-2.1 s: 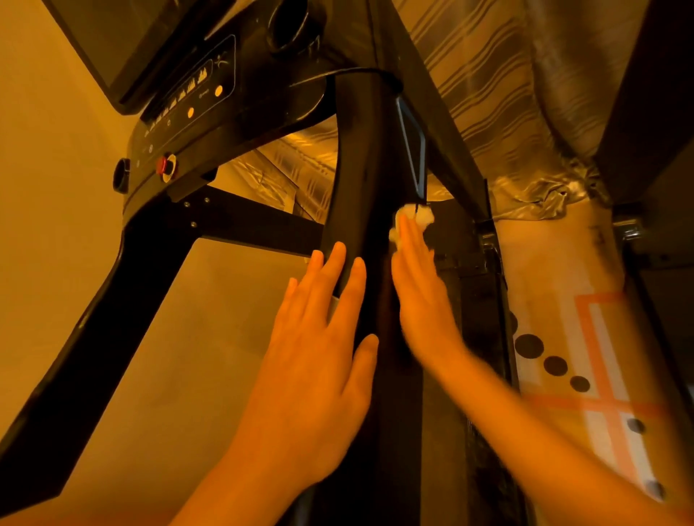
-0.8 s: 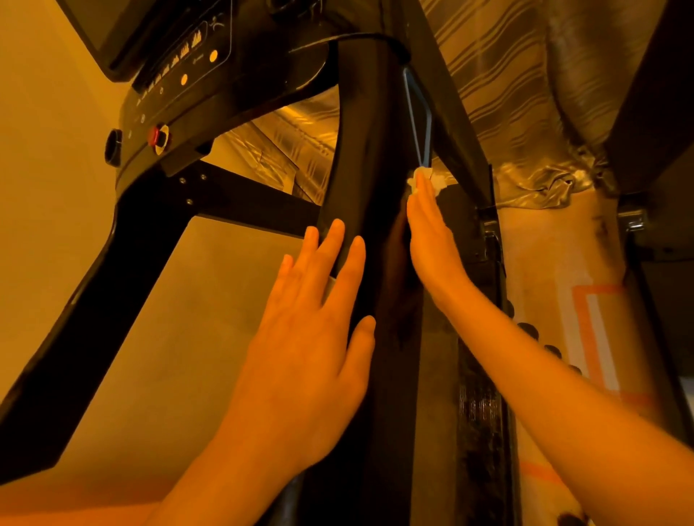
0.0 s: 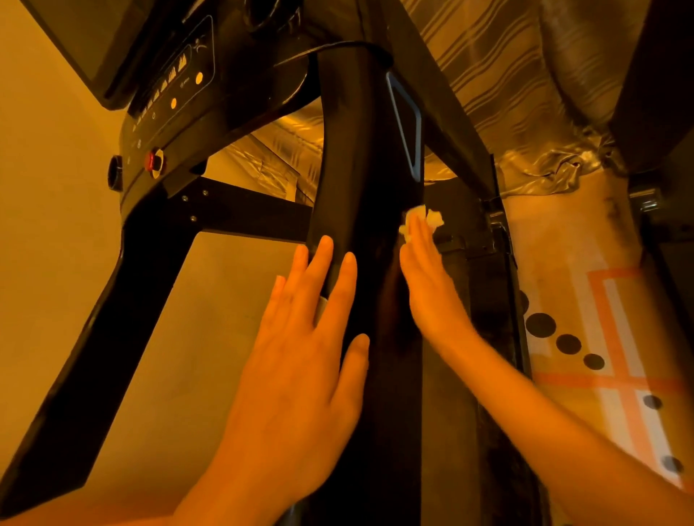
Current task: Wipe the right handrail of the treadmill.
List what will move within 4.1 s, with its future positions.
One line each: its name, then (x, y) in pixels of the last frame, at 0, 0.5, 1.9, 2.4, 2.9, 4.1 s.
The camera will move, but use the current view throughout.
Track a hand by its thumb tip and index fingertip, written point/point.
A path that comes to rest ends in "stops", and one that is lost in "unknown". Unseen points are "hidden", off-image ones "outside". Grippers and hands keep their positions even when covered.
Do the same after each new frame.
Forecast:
crumpled white wipe: (422, 221) (418, 202) (421, 303) (420, 281) (406, 298) (409, 206)
left hand: (371, 332)/(353, 243) (370, 332)/(356, 243) (371, 326)/(360, 245) (372, 329)/(361, 247) (370, 323)/(360, 244) (364, 315)/(352, 236)
right hand: (404, 239)/(413, 205) (400, 219)/(409, 187) (403, 346)/(413, 293) (397, 326)/(407, 273) (383, 358)/(397, 290) (396, 226)/(407, 192)

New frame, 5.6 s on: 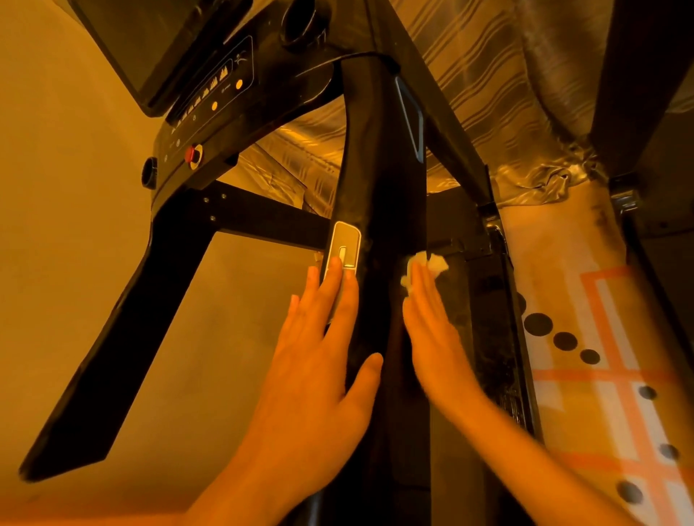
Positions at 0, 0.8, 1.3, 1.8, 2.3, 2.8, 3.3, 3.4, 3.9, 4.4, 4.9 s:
crumpled white wipe: (424, 269) (424, 274) (420, 260) (416, 268) (406, 265) (394, 229) (378, 207) (383, 272) (392, 300) (414, 330) (383, 293)
left hand: (385, 337)/(349, 251) (390, 353)/(359, 260) (388, 349)/(356, 255) (388, 348)/(356, 254) (389, 348)/(354, 257) (378, 341)/(353, 256) (382, 332)/(351, 254) (374, 340)/(350, 255) (376, 335)/(352, 254) (378, 338)/(355, 254) (369, 343)/(339, 250)
right hand: (407, 288)/(414, 250) (410, 299)/(413, 259) (406, 290)/(411, 245) (403, 298)/(409, 250) (391, 298)/(400, 245) (380, 263)/(387, 214) (369, 247)/(366, 201) (371, 329)/(368, 272) (372, 363)/(377, 296) (390, 384)/(410, 328) (368, 373)/(368, 297)

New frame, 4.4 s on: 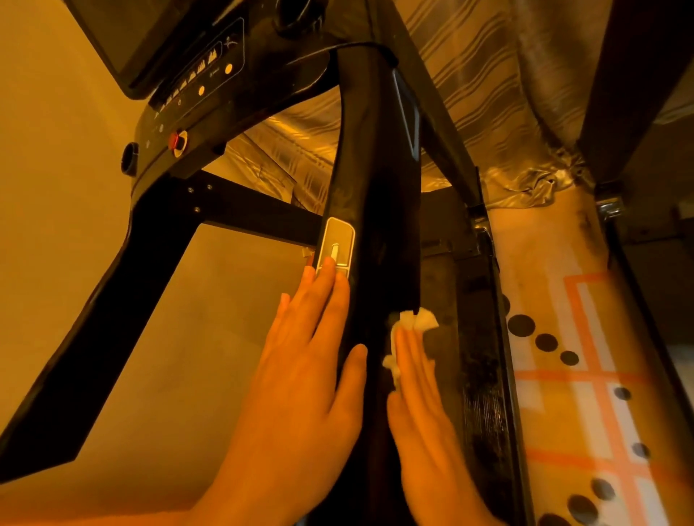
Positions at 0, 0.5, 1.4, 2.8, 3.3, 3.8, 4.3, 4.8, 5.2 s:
crumpled white wipe: (409, 334) (379, 295) (326, 161) (388, 354) (386, 344) (382, 274) (382, 245) (377, 296) (400, 429)
left hand: (372, 344)/(350, 253) (363, 349)/(333, 247) (372, 351)/(349, 270) (354, 334)/(344, 262) (368, 497)/(326, 376) outside/(315, 428) outside/(333, 438) outside/(329, 431) outside/(341, 425)
right hand: (382, 391)/(404, 332) (361, 381)/(362, 299) (336, 192)/(325, 175) (370, 420)/(377, 345) (364, 383)/(377, 313) (370, 307)/(373, 249) (370, 278)/(373, 223) (358, 324)/(359, 263) (381, 470)/(390, 393)

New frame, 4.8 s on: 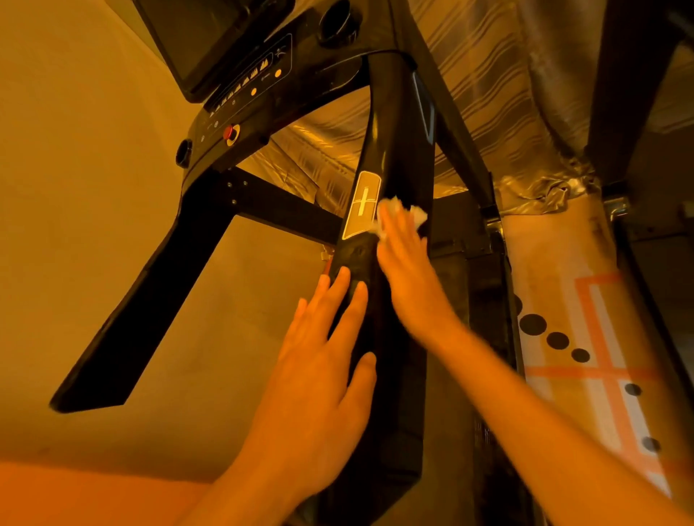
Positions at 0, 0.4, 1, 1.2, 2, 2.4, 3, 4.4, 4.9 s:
crumpled white wipe: (398, 216) (412, 290) (423, 236) (427, 227) (424, 268) (421, 329) (391, 201) (348, 203) (343, 220)
left hand: (377, 331)/(368, 262) (380, 333)/(375, 261) (381, 333)/(378, 258) (382, 328)/(379, 259) (383, 344)/(382, 270) (385, 344)/(383, 270) (385, 323)/(366, 250) (362, 375)/(348, 280) (361, 447)/(336, 311)
right hand: (383, 234)/(385, 193) (398, 317)/(406, 267) (413, 240)/(418, 207) (419, 229)/(423, 205) (412, 280)/(420, 239) (405, 363)/(410, 308) (381, 228)/(373, 185) (356, 215)/(337, 203) (359, 246)/(335, 227)

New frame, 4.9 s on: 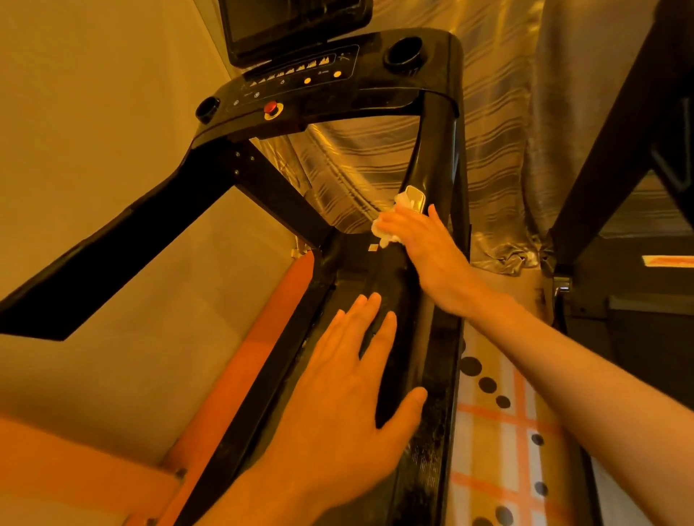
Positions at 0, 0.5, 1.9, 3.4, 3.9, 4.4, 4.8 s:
crumpled white wipe: (393, 220) (412, 220) (429, 300) (433, 333) (439, 374) (439, 381) (440, 293)
left hand: (432, 389)/(406, 288) (432, 390)/(408, 286) (408, 384)/(408, 301) (408, 384)/(409, 305) (407, 385)/(406, 307) stops
right hand: (401, 246)/(381, 224) (418, 243)/(407, 215) (408, 327)/(419, 282) (407, 365)/(429, 314) (411, 414)/(433, 362) (409, 415)/(434, 365) (428, 298)/(437, 272)

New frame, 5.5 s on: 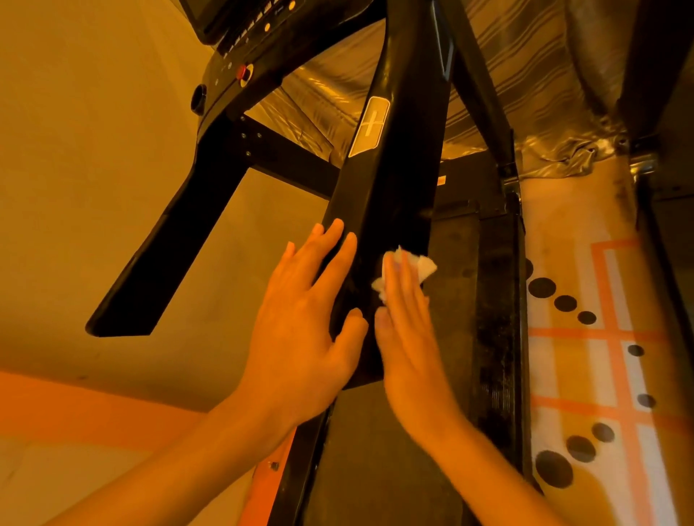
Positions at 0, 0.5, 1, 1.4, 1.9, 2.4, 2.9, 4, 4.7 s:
crumpled white wipe: (404, 272) (380, 215) (376, 249) (388, 299) (385, 345) (416, 261) (406, 277) (372, 305) (426, 162)
left hand: (358, 303)/(353, 231) (367, 285)/(348, 229) (358, 281)/(348, 230) (349, 282)/(344, 234) (356, 289)/(343, 233) (341, 306)/(344, 233) (340, 309)/(346, 234) (326, 287)/(337, 241) (338, 292)/(344, 235)
right hand: (379, 302)/(387, 250) (363, 254)/(359, 206) (343, 294)/(350, 235) (355, 337)/(368, 274) (363, 409)/(363, 330) (401, 280)/(409, 235) (387, 315)/(396, 255) (341, 350)/(346, 283) (409, 168)/(419, 141)

